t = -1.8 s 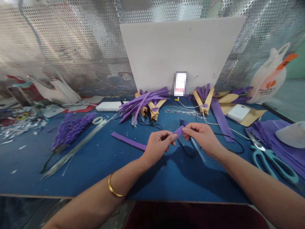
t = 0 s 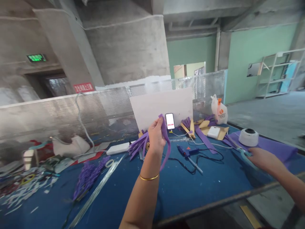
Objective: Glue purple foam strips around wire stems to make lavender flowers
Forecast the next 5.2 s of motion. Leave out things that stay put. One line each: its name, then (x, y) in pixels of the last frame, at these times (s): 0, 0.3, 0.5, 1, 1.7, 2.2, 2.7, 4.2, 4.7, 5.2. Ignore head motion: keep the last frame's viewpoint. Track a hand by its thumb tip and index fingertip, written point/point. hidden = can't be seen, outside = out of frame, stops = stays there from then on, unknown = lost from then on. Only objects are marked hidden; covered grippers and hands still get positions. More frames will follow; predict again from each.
long purple foam strip: (166, 156) (169, 156) (174, 157) (180, 159) (185, 159) (186, 160) (182, 160) (163, 164) (162, 162) (170, 153)
teal-handled scissors: (244, 153) (234, 148) (198, 149) (188, 147) (193, 148) (194, 148) (210, 147) (241, 158) stops
left hand: (163, 117)/(163, 119) (164, 116)/(164, 117) (172, 119)/(172, 120) (176, 121)/(176, 124) (182, 123)/(182, 127) (182, 123)/(182, 126) (177, 121)/(177, 123) (146, 111)/(149, 113) (146, 112)/(148, 114) (168, 116)/(169, 119)
right hand: (246, 156)/(248, 159) (229, 153)/(232, 141) (194, 156)/(196, 138) (185, 154)/(189, 135) (191, 154)/(195, 136) (193, 154)/(195, 137) (207, 147)/(212, 135) (195, 150)/(196, 152) unknown

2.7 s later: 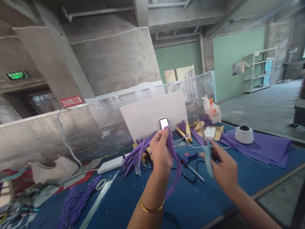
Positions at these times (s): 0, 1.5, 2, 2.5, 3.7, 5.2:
long purple foam strip: (178, 175) (156, 184) (155, 181) (164, 168) (169, 158) (170, 160)
teal-handled scissors: (208, 153) (240, 158) stops
left hand: (168, 129)/(168, 132) (132, 123)/(137, 124) (133, 123)/(136, 125) (158, 124)/(160, 128) (175, 129)/(176, 134) (174, 130)/(175, 133)
right hand: (205, 153)/(208, 139) (194, 155)/(194, 158) unknown

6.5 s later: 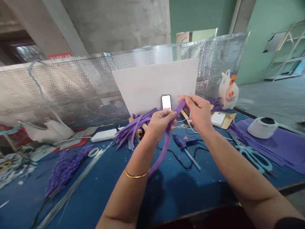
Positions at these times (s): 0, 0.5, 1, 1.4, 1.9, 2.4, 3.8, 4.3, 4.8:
long purple foam strip: (165, 148) (159, 147) (140, 153) (144, 163) (148, 161) (149, 162) (148, 163) (159, 158) (162, 149)
left hand: (178, 113)/(179, 117) (182, 125)/(181, 122) (161, 139)/(160, 131) (171, 135)/(172, 138) (174, 137)/(174, 140) stops
right hand: (186, 99)/(180, 97) (188, 117)/(185, 117) (175, 131)/(175, 135) (173, 130)/(173, 130) (173, 132)/(174, 133) (176, 127)/(175, 129) (173, 133)/(174, 135) (181, 123)/(182, 125) (173, 131)/(174, 131)

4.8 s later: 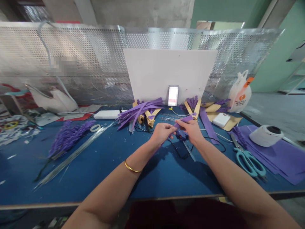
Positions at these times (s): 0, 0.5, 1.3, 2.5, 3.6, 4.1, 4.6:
long purple foam strip: (162, 137) (167, 131) (174, 128) (180, 124) (214, 110) (212, 110) (195, 115)
left hand: (177, 129)/(177, 132) (177, 129)/(177, 132) (176, 128)/(177, 131) (178, 127)/(178, 131) (174, 124)/(173, 127) (175, 123)/(174, 123) (173, 127)/(172, 132)
right hand: (177, 121)/(177, 122) (188, 113)/(187, 114) (185, 116)/(183, 116) (189, 114)/(187, 114) (201, 108)/(198, 109) (185, 115)/(182, 115) (198, 109)/(200, 110)

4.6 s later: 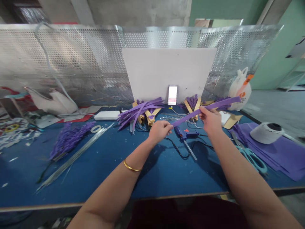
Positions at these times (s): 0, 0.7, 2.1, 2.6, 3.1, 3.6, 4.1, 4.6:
long purple foam strip: (195, 113) (166, 130) (152, 141) (152, 141) (151, 143) (149, 146) (149, 145) (150, 144)

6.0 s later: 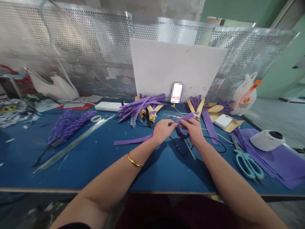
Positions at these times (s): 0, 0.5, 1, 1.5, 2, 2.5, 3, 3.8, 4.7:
long purple foam strip: (155, 135) (156, 138) (158, 136) (165, 133) (171, 129) (178, 124) (204, 115) (201, 115) (207, 114)
left hand: (178, 124)/(177, 127) (179, 126)/(178, 131) (179, 126)/(179, 129) (178, 126)/(179, 130) (180, 126)/(180, 130) (180, 126)/(181, 130) (176, 124)/(177, 127) (168, 115)/(167, 119) (162, 109)/(161, 119)
right hand: (180, 121)/(179, 120) (189, 116)/(190, 118) (189, 115)/(186, 117) (180, 121)/(181, 121) (181, 121)/(182, 122) (184, 118)/(184, 120) (202, 111)/(203, 113) (205, 110)/(205, 114) (208, 109)/(208, 111)

